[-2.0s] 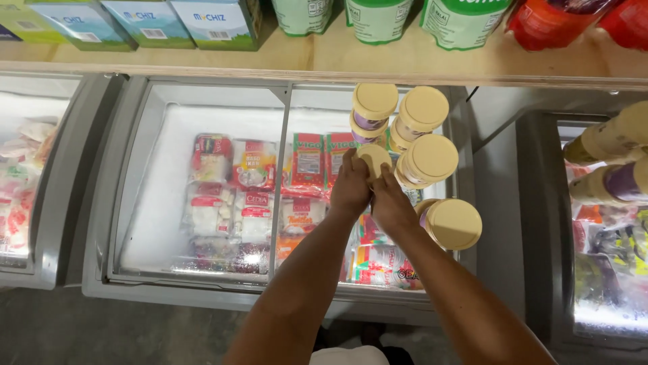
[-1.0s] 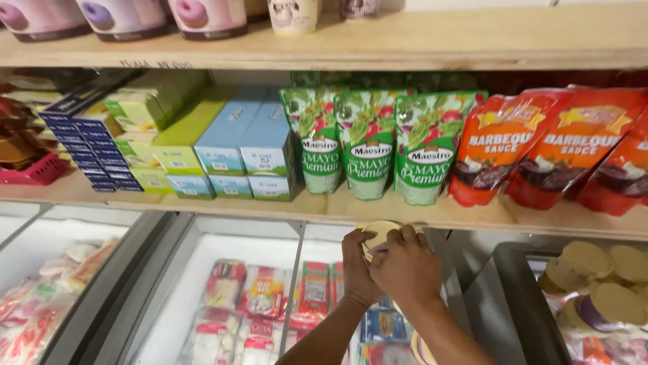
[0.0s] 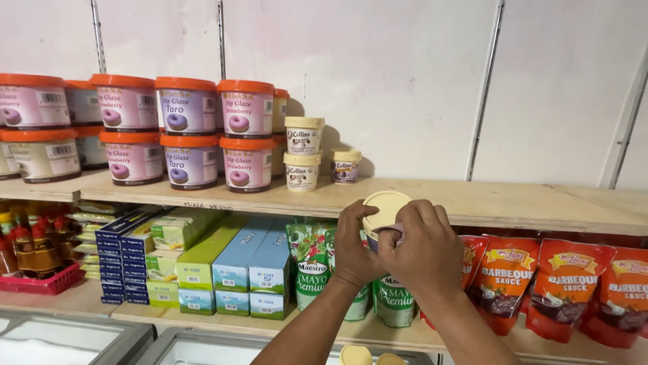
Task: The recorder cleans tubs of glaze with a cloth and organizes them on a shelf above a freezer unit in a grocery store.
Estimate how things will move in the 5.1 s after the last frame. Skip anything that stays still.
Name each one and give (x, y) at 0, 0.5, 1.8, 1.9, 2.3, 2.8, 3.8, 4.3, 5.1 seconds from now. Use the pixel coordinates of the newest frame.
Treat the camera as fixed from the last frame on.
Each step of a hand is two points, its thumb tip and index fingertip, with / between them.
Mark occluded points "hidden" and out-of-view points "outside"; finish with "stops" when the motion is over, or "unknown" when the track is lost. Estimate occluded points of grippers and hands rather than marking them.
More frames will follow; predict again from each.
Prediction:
cream-lidded purple Collins tub: (385, 216) (371, 171) (360, 168) (361, 168) (366, 165) (370, 167) (353, 124) (345, 132) (342, 133)
pale pink cloth: (388, 232) (402, 193) (382, 157) (381, 158) (366, 180) (402, 180) (353, 176) (352, 183) (350, 183)
left hand: (394, 235)/(371, 208) (388, 190)/(355, 170) (380, 196)/(359, 157) (381, 193)/(359, 156) (377, 199)/(358, 156) (382, 192)/(359, 154) (363, 132)/(347, 129) (354, 133)/(346, 134) (356, 150)/(330, 137)
right hand: (398, 230)/(404, 225) (428, 171)/(425, 165) (383, 176)/(381, 156) (385, 167)/(386, 148) (377, 190)/(368, 179) (403, 174)/(396, 170) (358, 192)/(353, 189) stops

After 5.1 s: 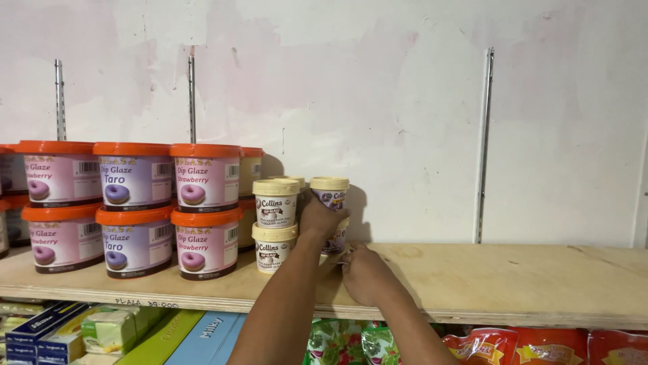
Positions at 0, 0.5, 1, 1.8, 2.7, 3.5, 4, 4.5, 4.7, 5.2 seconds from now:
pale pink cloth: (342, 259) (342, 257) (342, 257) (343, 256) (345, 251) (373, 263) outside outside outside outside
left hand: (348, 213)/(317, 195) (348, 214)/(323, 206) (345, 214)/(326, 207) (353, 224)/(335, 213) (359, 224)/(330, 212) (361, 259)/(352, 245) outside outside outside outside
right hand: (349, 266)/(343, 267) (349, 267)/(346, 266) (349, 267)/(346, 262) (350, 266)/(348, 252) (350, 265)/(348, 259) (372, 306)/(368, 274) outside outside outside outside

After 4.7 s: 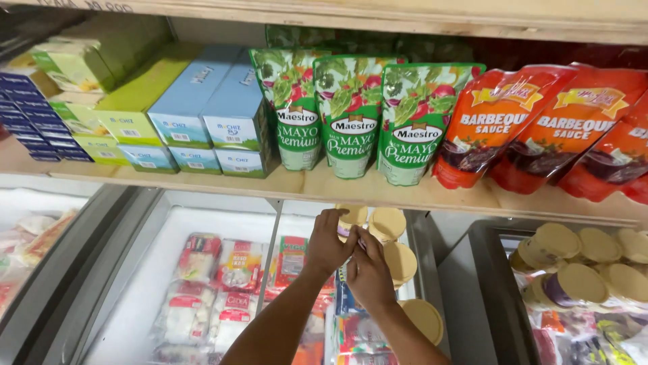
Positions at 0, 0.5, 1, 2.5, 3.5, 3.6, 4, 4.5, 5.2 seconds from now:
cream-lidded purple Collins tub: (351, 218) (362, 221) (359, 234) hidden (307, 298) (314, 294) (328, 291) (325, 281) (310, 244)
pale pink cloth: (359, 243) (361, 275) (365, 288) (310, 304) (329, 299) (348, 305) (333, 327) (313, 294) hidden
left hand: (354, 229)/(345, 212) (371, 228)/(349, 201) (367, 251)/(343, 217) (325, 315)/(313, 300) (329, 317)/(313, 288) (327, 311)/(319, 288) (330, 299)/(332, 282) (330, 291)/(317, 278) (308, 257)/(315, 232)
right hand: (355, 256)/(351, 233) (361, 288)/(357, 286) (364, 299)/(360, 291) (305, 323)/(305, 303) (342, 320)/(330, 311) (351, 306)/(343, 292) (352, 278)/(338, 284) (309, 277)/(339, 262) (297, 242)/(341, 214)

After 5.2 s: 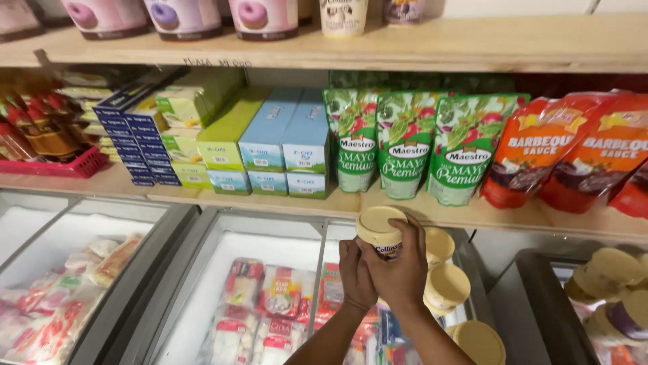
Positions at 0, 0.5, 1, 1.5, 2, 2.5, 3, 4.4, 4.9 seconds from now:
cream-lidded purple Collins tub: (383, 231) (406, 162) (430, 36) (421, 4) (406, 4) (399, 6) stops
pale pink cloth: hidden hidden (405, 164) (390, 92) (390, 59) (389, 63) (388, 63) (346, 88) (378, 249)
left hand: (366, 257)/(371, 238) (385, 188)/(386, 171) (399, 82)/(382, 45) (386, 36)/outside (358, 44)/(343, 47) (358, 43)/(340, 52) (361, 41)/(344, 51) (358, 123)/(371, 111) (383, 225)/(387, 221)
right hand: (362, 241)/(394, 220) (378, 176)/(423, 143) (392, 42)/outside outside (413, 8)/outside (403, 5)/outside (394, 32)/outside (394, 117)/(402, 70) (389, 232)/(386, 205)

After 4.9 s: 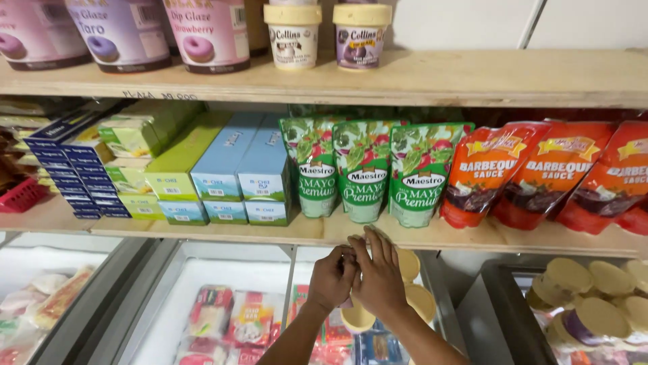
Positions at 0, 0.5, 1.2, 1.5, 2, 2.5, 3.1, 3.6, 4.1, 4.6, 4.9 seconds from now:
cream-lidded purple Collins tub: (357, 315) (357, 315) (357, 315) (367, 308) (364, 314) (361, 321) (356, 330) (360, 335) (372, 341) (362, 340) (356, 337)
pale pink cloth: (346, 284) (352, 316) (359, 350) (354, 348) outside (349, 313) (344, 328) hidden hidden hidden hidden
left hand: (351, 258)/(355, 253) (361, 315)/(345, 281) (364, 326)/(362, 310) (360, 329)/(358, 326) (345, 333)/(336, 325) (350, 324)/(348, 309) (348, 329)/(343, 315) (350, 329)/(350, 319) (368, 330)/(369, 333) (352, 361)/(347, 345) (312, 320)/(308, 308)
right hand: (357, 266)/(353, 237) (364, 307)/(357, 279) (366, 339)/(382, 300) (359, 333)/(391, 298) (349, 328)/(379, 303) (345, 341)/(366, 305) (348, 348)/(366, 314) (344, 355)/(367, 319) (348, 356)/(367, 326) (345, 359)/(371, 329) (343, 354)/(371, 325)

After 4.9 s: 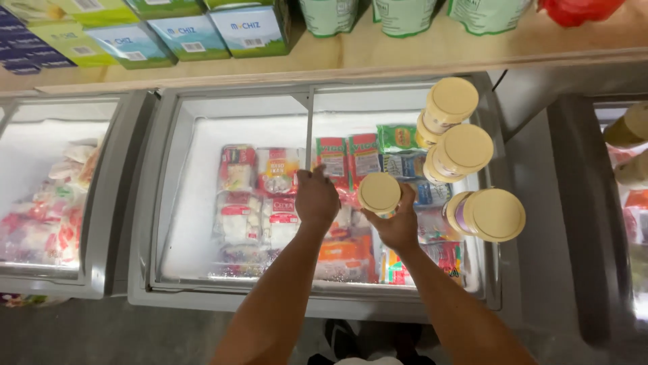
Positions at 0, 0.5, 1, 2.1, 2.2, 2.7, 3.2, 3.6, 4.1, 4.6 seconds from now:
cream-lidded purple Collins tub: (379, 195) (388, 185) (390, 154) hidden hidden hidden hidden hidden hidden hidden
pale pink cloth: hidden (376, 235) (377, 219) outside outside hidden hidden hidden outside hidden
left hand: (327, 179)/(322, 166) (389, 214)/(372, 186) (396, 184)/(371, 149) unknown
right hand: (364, 210)/(397, 180) (368, 196)/(406, 172) (373, 173)/(420, 141) unknown

